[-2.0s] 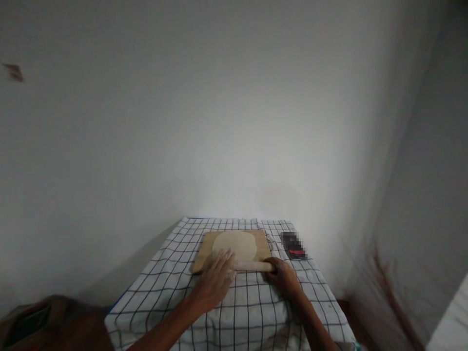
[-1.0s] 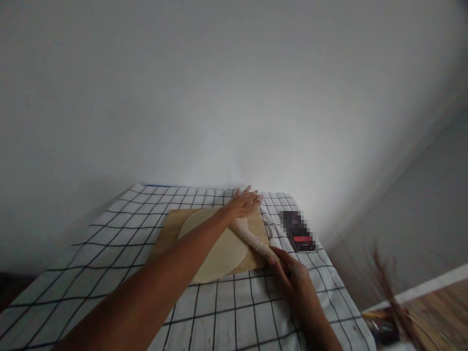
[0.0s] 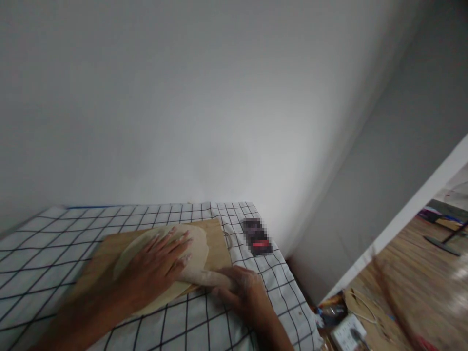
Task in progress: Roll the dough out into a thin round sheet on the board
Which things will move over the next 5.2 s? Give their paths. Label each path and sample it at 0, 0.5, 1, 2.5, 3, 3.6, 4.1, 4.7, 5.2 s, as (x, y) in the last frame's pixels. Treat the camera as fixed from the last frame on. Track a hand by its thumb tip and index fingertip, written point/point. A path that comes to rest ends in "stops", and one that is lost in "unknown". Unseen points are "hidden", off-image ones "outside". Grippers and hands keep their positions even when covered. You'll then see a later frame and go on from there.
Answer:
wooden rolling pin: (186, 274) (161, 284) (182, 258) (164, 271) (184, 257) (184, 258) (196, 253) (206, 245) (200, 246)
left hand: (175, 265)/(193, 247) (156, 285)/(176, 256) (192, 226)/(200, 218) (156, 257)/(168, 248) (198, 222)/(199, 220) (180, 252)/(189, 247) (207, 233)/(208, 223) (233, 221)/(228, 215) (222, 219)/(225, 211)
right hand: (216, 292)/(216, 276) (191, 301)/(197, 280) (203, 278)/(205, 266) (192, 301)/(194, 280) (200, 286)/(205, 270) (201, 284)/(204, 270) (204, 280)/(208, 272) (215, 271)/(218, 269) (218, 268)/(216, 262)

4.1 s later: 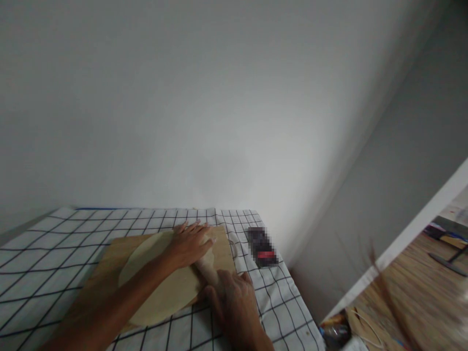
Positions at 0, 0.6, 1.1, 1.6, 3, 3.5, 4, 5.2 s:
wooden rolling pin: (201, 261) (211, 253) (206, 254) (182, 263) (172, 266) (185, 258) (200, 249) (203, 250)
left hand: (212, 240)/(213, 230) (238, 230)/(233, 223) (228, 227)/(231, 219) (185, 253)/(196, 245) (173, 254)/(188, 243) unknown
right hand: (210, 290)/(213, 282) (221, 281)/(223, 279) (225, 278)/(222, 272) (204, 290)/(209, 281) (191, 312)/(202, 287) (184, 333)/(197, 293) (219, 283)/(216, 267) (229, 277)/(227, 259)

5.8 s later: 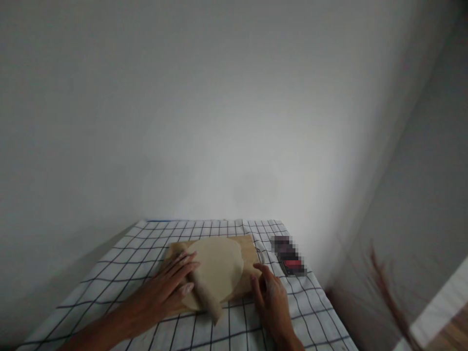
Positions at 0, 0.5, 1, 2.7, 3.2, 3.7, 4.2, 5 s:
wooden rolling pin: (221, 266) (207, 277) (241, 253) (182, 297) (220, 271) (240, 253) (237, 260) (189, 282)
right hand: (254, 276)/(254, 268) (254, 276)/(252, 270) (256, 277)/(252, 271) (256, 276)/(252, 275) (256, 275)/(252, 278) (252, 276)/(251, 274) (249, 277)/(251, 273) (254, 274)/(252, 278)

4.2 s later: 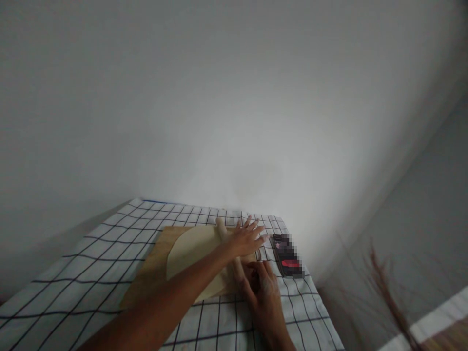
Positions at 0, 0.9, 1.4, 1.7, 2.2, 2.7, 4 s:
wooden rolling pin: (232, 253) (179, 270) (192, 248) (242, 210) (237, 215) stops
left hand: (266, 239)/(266, 228) (165, 258)/(188, 252) (193, 251)/(200, 248) (199, 206)/(203, 199) unknown
right hand: (243, 275)/(246, 270) (250, 273)/(246, 276) (208, 265)/(213, 249) (237, 225)/(239, 230) (235, 233)/(236, 235) (234, 233)/(236, 235) (233, 239)/(240, 245)

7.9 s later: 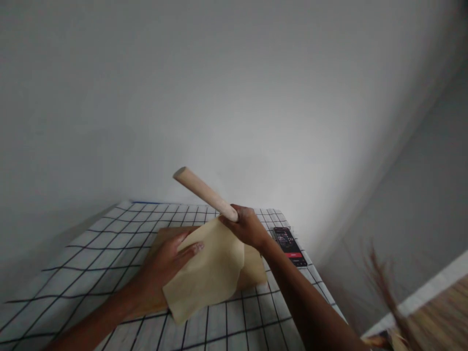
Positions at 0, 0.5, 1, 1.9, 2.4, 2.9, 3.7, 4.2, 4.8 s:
wooden rolling pin: (210, 196) (248, 178) (235, 209) (226, 217) (238, 215) stops
right hand: (222, 219)/(226, 223) (244, 214)/(243, 220) (238, 229)/(241, 233) (236, 237)/(238, 234) (242, 232)/(245, 234) stops

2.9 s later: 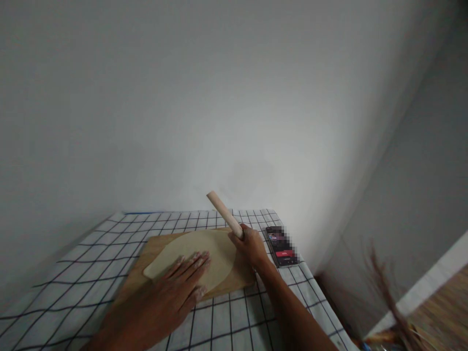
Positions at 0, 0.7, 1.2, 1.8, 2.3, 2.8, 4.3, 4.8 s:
wooden rolling pin: (228, 217) (230, 217) (229, 217) (227, 218) (227, 218) (227, 219) (227, 268) (223, 269)
right hand: (231, 235)/(235, 237) (232, 234)/(235, 236) (233, 234)/(236, 235) (232, 235)/(235, 237) (231, 236)/(235, 237) (230, 236)/(234, 238) (240, 299)/(237, 276) (240, 293)/(234, 275)

